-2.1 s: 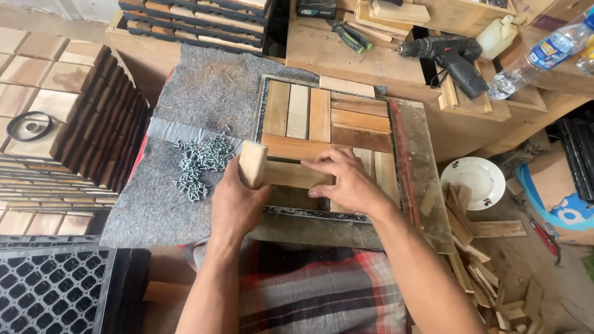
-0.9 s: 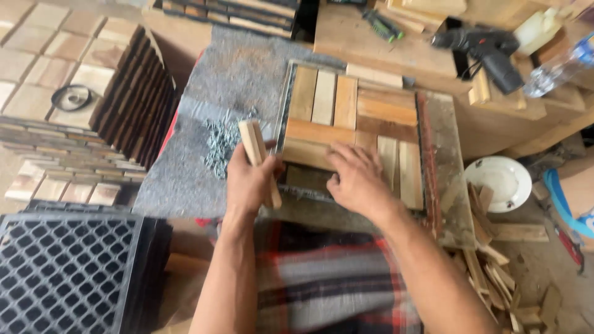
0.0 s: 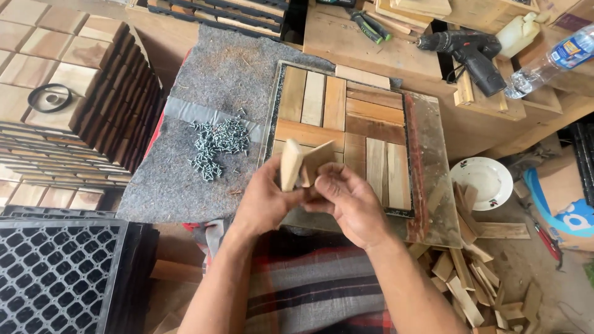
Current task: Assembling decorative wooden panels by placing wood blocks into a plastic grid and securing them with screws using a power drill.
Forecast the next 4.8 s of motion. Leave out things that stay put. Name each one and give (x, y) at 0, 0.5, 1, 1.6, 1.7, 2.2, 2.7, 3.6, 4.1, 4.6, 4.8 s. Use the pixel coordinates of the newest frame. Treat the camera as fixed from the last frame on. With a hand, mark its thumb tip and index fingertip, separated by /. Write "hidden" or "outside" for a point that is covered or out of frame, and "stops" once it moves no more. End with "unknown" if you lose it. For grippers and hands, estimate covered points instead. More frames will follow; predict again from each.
light brown wooden slat: (316, 162) (291, 154) (302, 179) (306, 187) stops
pale wooden slat: (291, 165) (249, 170) (264, 163) (262, 157) (245, 163) outside hidden hidden hidden hidden hidden
black plastic grid: (56, 278) (56, 278) (56, 278) (56, 278) (56, 278) (56, 278) (48, 290) (61, 285) (42, 291) outside (153, 112)
left hand: (313, 195)/(302, 165) (270, 175)/(254, 173) (274, 175)/(255, 165) (273, 177)/(253, 164) (268, 181)/(236, 167) outside/(150, 332) outside outside (94, 330)/(98, 328) outside (111, 288)/(56, 244)
right hand: (316, 178)/(319, 172) (309, 176)/(312, 161) (321, 194)/(323, 184) (325, 190)/(338, 175) (322, 190)/(336, 179) (213, 257)/(218, 245) outside outside/(142, 320) (111, 315)/(126, 287) (124, 314)/(117, 263) (270, 251)/(265, 213)

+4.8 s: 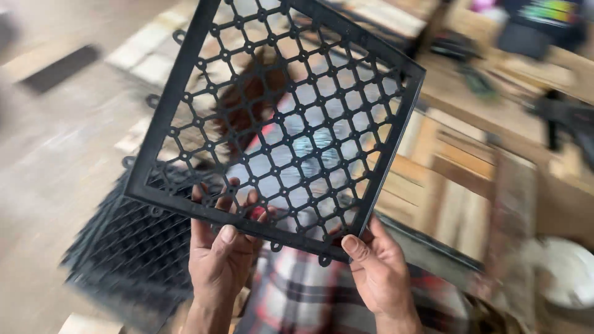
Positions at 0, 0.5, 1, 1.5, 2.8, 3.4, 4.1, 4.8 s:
black plastic grid: (277, 116) (566, 226) (441, 218) (477, 181) (410, 172) (414, 171) (408, 177) (409, 177)
left hand: (230, 231)/(200, 191) (480, 292)/(499, 267) (367, 214)/(352, 172) (391, 257)/(380, 200) (350, 172)/(343, 162) (364, 166)/(374, 126) (425, 148)/(397, 116) (422, 138)/(401, 108)
right hand: (347, 240)/(346, 209) outside/(569, 260) (547, 316)/(532, 272) (481, 285)/(502, 244) (466, 236)/(484, 221) (464, 234)/(481, 218) (467, 144)/(477, 140) (453, 150)/(473, 140)

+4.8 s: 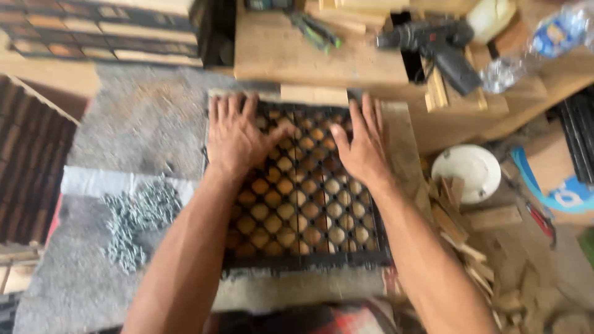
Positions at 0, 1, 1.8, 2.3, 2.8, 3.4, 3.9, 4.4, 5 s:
teal cordless drill: hidden hidden hidden hidden (373, 318) (439, 318) (375, 188) (345, 167) (463, 258)
left hand: (293, 134)/(256, 98) (294, 127)/(255, 98) (256, 119)/(223, 102) (253, 120)/(221, 102) (247, 108)/(216, 148) (348, 226)/(321, 172) (316, 198)/(281, 153) (307, 188)/(268, 150) (161, 214)/(146, 194)
right hand: (335, 134)/(355, 110) (331, 170)/(350, 138) (327, 139)/(350, 116) (340, 166)/(349, 141) outside/(395, 318) (414, 322)/(472, 322) (371, 225)/(393, 143) (341, 208)/(350, 128) (432, 285)/(480, 203)

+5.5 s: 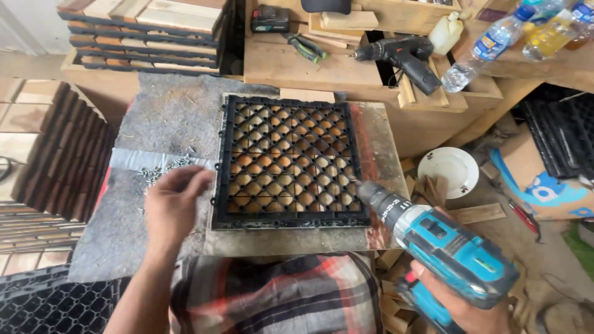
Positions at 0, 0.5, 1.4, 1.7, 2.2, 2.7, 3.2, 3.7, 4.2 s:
teal cordless drill: (447, 252) (401, 223) (329, 177) (303, 172) (267, 153) (266, 175) (378, 196) (391, 232) (394, 239)
small silver screw: hidden (318, 201) (240, 205) (230, 210) hidden hidden hidden hidden hidden
left hand: (211, 174)/(206, 169) (305, 186)/(312, 197) (225, 216)/(217, 195) (223, 215)/(216, 195) (224, 215)/(217, 196) (222, 214)/(210, 192) (166, 201)/(163, 198) (255, 203)/(262, 197) (250, 202)/(258, 203)

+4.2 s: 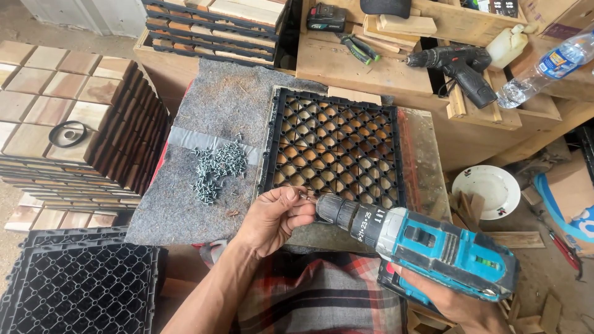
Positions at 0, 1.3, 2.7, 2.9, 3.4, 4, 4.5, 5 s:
teal cordless drill: (438, 250) (394, 165) (405, 189) (474, 202) (472, 231) (477, 249) (488, 265) (436, 187)
small silver screw: (304, 196) (324, 202) hidden hidden hidden hidden hidden hidden
small silver screw: hidden hidden hidden hidden hidden (346, 194) (368, 200) (355, 209)
left hand: (296, 194)/(302, 196) (328, 225)/(321, 160) (298, 187)/(292, 155) (227, 179)/(217, 165) (226, 174)/(222, 171) (321, 176)/(330, 173) (350, 187)/(358, 197) (338, 222)/(333, 177)
right hand: (397, 272)/(402, 252) (400, 205)/(392, 195) (400, 228)/(399, 197) (449, 235)/(457, 194) (448, 260)/(448, 229) (452, 273)/(450, 244) (463, 298)/(469, 226) (417, 218)/(422, 205)

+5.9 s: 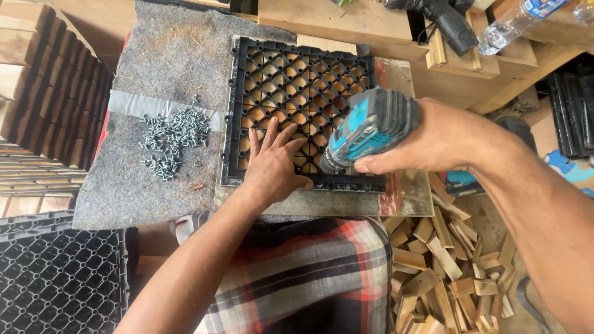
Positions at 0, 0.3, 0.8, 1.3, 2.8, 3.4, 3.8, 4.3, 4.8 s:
teal cordless drill: (371, 130) (375, 150) (473, 187) (469, 198) (465, 217) (464, 226) (472, 234) (455, 151) (417, 132)
small silver screw: hidden hidden hidden hidden (347, 155) (346, 157) (351, 160) (352, 169) hidden
left hand: (312, 187)/(304, 138) (298, 166)/(290, 125) (182, 138)/(174, 131) (190, 129)/(187, 123) (337, 151)/(341, 145) (337, 150)/(341, 145) (342, 154)/(348, 146) (335, 177)/(322, 135) (338, 179)/(321, 136)
right hand: (365, 173)/(352, 147) (367, 192)/(371, 154) (444, 210)/(447, 175) (441, 219)/(442, 186) (432, 237)/(441, 215) (426, 246)/(447, 188) (430, 253)/(457, 196) (428, 185)/(443, 183) (402, 172)/(392, 150)

